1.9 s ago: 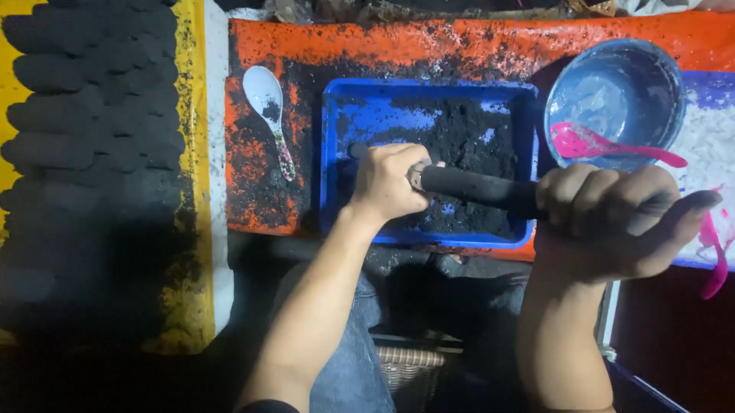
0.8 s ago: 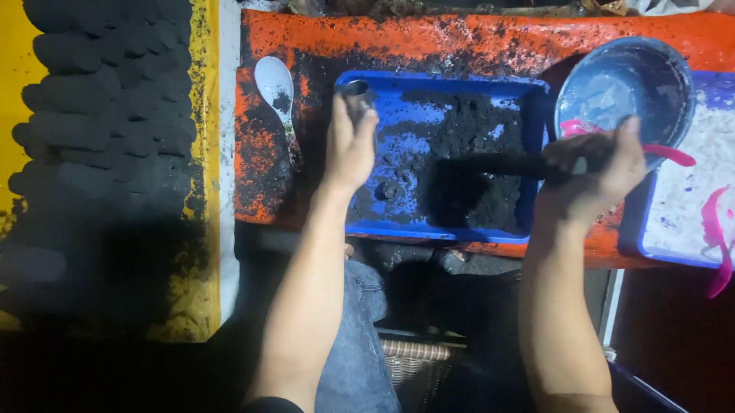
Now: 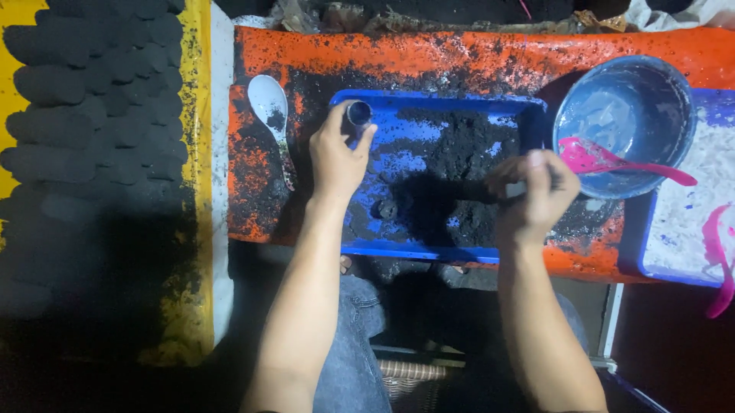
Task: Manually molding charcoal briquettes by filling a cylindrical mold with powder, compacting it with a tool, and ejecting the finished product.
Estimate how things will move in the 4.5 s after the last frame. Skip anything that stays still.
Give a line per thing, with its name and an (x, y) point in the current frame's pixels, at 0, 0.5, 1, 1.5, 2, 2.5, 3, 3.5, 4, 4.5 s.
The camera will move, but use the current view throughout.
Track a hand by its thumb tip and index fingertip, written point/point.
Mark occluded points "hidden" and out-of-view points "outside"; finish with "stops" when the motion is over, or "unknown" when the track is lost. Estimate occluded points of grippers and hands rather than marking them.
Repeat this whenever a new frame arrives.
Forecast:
dark tamping rod: (500, 189) (506, 202) (453, 310) (340, 231) (377, 211) (410, 171) (367, 195) (373, 192) (371, 174) (387, 193)
small molded charcoal piece: (387, 210) (387, 210) (387, 210) (427, 191) (451, 180) (482, 175) (476, 173) (475, 171) (477, 174) (477, 179)
left hand: (373, 127)/(355, 102) (377, 129)/(336, 93) (434, 194)/(433, 213) (358, 207)/(331, 207) (384, 212)/(365, 192) (405, 182)/(389, 171) (365, 204)/(348, 197) (372, 203)/(353, 196) (392, 182)/(376, 166) (476, 196)/(481, 166)
right hand: (530, 149)/(508, 183) (533, 152)/(507, 187) (420, 271)/(424, 268) (388, 245)/(390, 205) (437, 186)/(446, 165) (471, 181)/(482, 157) (465, 179)/(476, 159) (466, 178)/(475, 158) (469, 180)/(479, 165) (470, 177)/(481, 169)

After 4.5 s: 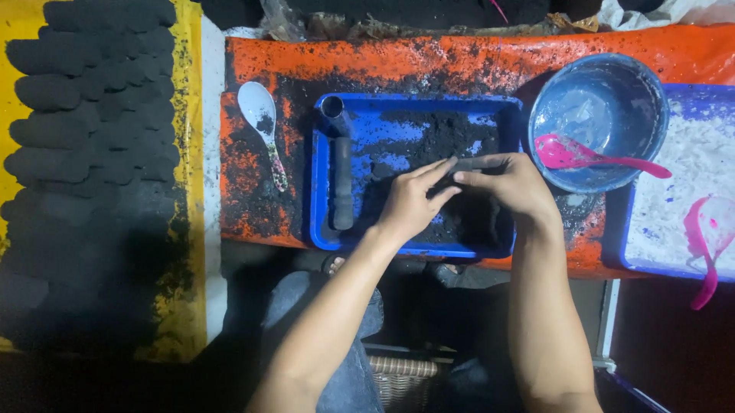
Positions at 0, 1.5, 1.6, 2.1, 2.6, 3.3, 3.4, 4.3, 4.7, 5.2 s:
metal cylindrical mold tube: (336, 116) (336, 116) (336, 116) (336, 116) (336, 116) (328, 100) (331, 93) (359, 169) (392, 172) (398, 170)
left hand: (455, 191)/(458, 161) (456, 191)/(450, 170) (458, 192)/(453, 170) (457, 191)/(458, 170) (408, 159)/(412, 168) (357, 111)/(318, 95) (346, 102)/(314, 91) (382, 171)/(364, 157) (411, 174)/(392, 153) (415, 172)/(398, 148)
right hand: (447, 172)/(460, 165) (452, 179)/(460, 173) (448, 179)/(457, 172) (465, 171)/(470, 160) (468, 171)/(474, 159) (475, 155)/(486, 143) (477, 152)/(487, 142) (458, 167)/(467, 149) (443, 175)/(455, 148) (440, 167)/(433, 159)

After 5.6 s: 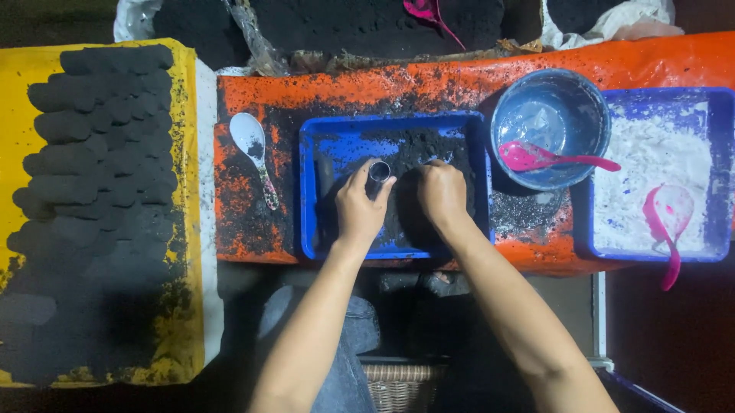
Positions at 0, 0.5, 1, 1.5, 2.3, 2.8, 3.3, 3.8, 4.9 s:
left hand: (394, 180)/(376, 161) (393, 180)/(378, 163) (385, 182)/(373, 165) (389, 178)/(373, 162) (391, 178)/(376, 161) (389, 181)/(374, 164) (379, 181)/(373, 163) (393, 179)/(378, 162) (384, 185)/(372, 171)
right hand: (430, 177)/(424, 178) (409, 166)/(405, 157) (383, 170)/(384, 157) (416, 195)/(414, 175) (427, 168)/(428, 156) (392, 165)/(391, 149) (375, 178)/(378, 173) (422, 202)/(418, 187) (386, 178)/(378, 166)

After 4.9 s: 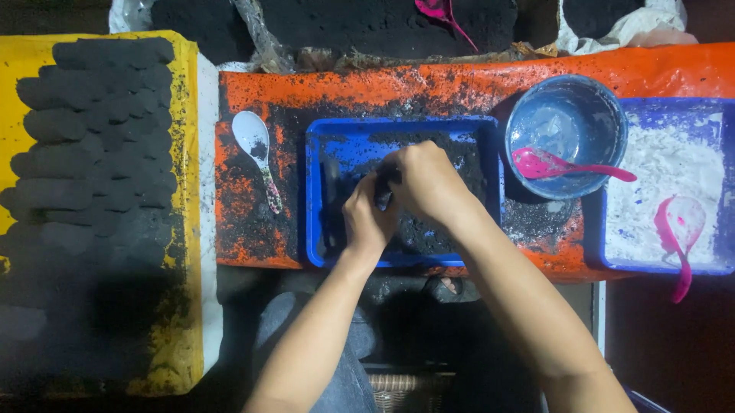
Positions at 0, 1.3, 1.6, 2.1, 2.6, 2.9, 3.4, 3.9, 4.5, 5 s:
right hand: (398, 183)/(390, 170) (420, 185)/(421, 169) (397, 179)/(398, 164) (398, 177)/(394, 166) (446, 210)/(439, 202) (445, 199)/(447, 195) (389, 175)/(384, 165) (394, 206)/(387, 184) (452, 231)/(456, 212) (419, 182)/(421, 156)

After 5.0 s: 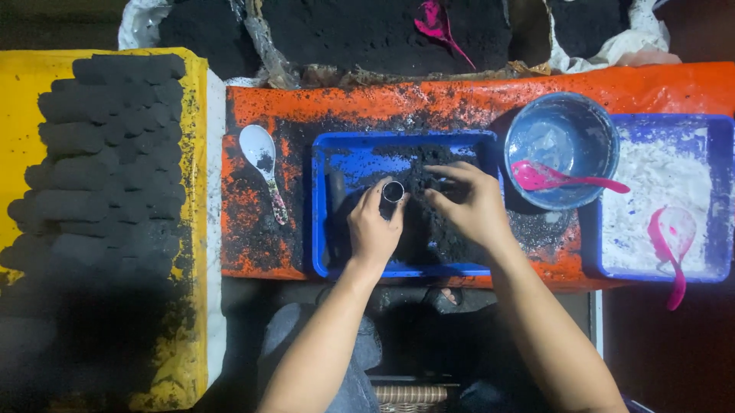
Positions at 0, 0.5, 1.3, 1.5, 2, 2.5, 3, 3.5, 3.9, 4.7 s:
dark tamping rod: (336, 211) (336, 211) (336, 211) (336, 211) (336, 211) (336, 211) (336, 211) (336, 211) (336, 211) (334, 191)
left hand: (406, 197)/(390, 180) (400, 195)/(387, 181) (398, 197)/(389, 180) (400, 198)/(389, 181) (407, 195)/(390, 179) (406, 195)/(389, 179) (404, 198)/(394, 185) (390, 200)/(386, 180) (389, 198)/(388, 179) (365, 221)/(329, 203)
right hand: (425, 193)/(427, 168) (396, 193)/(394, 178) (395, 192)/(391, 181) (395, 191)/(392, 181) (427, 220)/(432, 192) (434, 199)/(432, 190) (399, 190)/(398, 177) (412, 212)/(392, 198) (408, 209)/(393, 199) (440, 199)/(450, 190)

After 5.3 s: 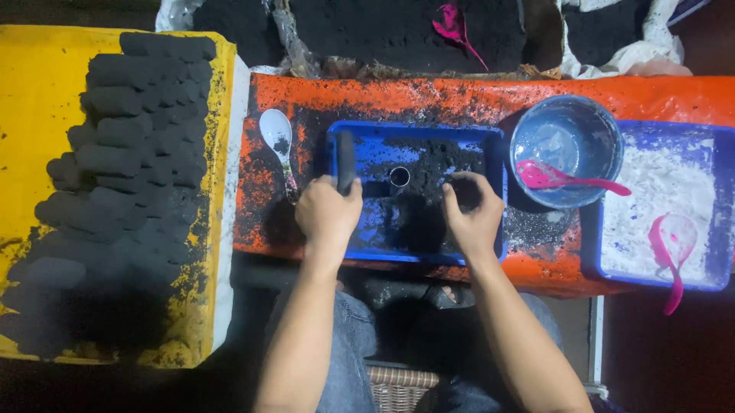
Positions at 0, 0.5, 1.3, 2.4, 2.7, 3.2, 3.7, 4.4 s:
dark tamping rod: (346, 170) (444, 185) (426, 155) (454, 144) (472, 166) (508, 215) (480, 242) (472, 222)
left hand: (357, 186)/(341, 192) (432, 174)/(428, 197) (414, 186)/(395, 162) (415, 183)/(402, 167) (413, 190)/(393, 164) (445, 224)/(426, 230) (470, 204)/(478, 222) (476, 204)/(475, 217)
right hand: (447, 183)/(454, 174) (436, 209)/(436, 178) (426, 151)/(436, 131) (453, 151)/(465, 124) (474, 163)/(486, 142) (490, 197)/(503, 198) (470, 234)/(481, 242) (468, 239)/(482, 241)

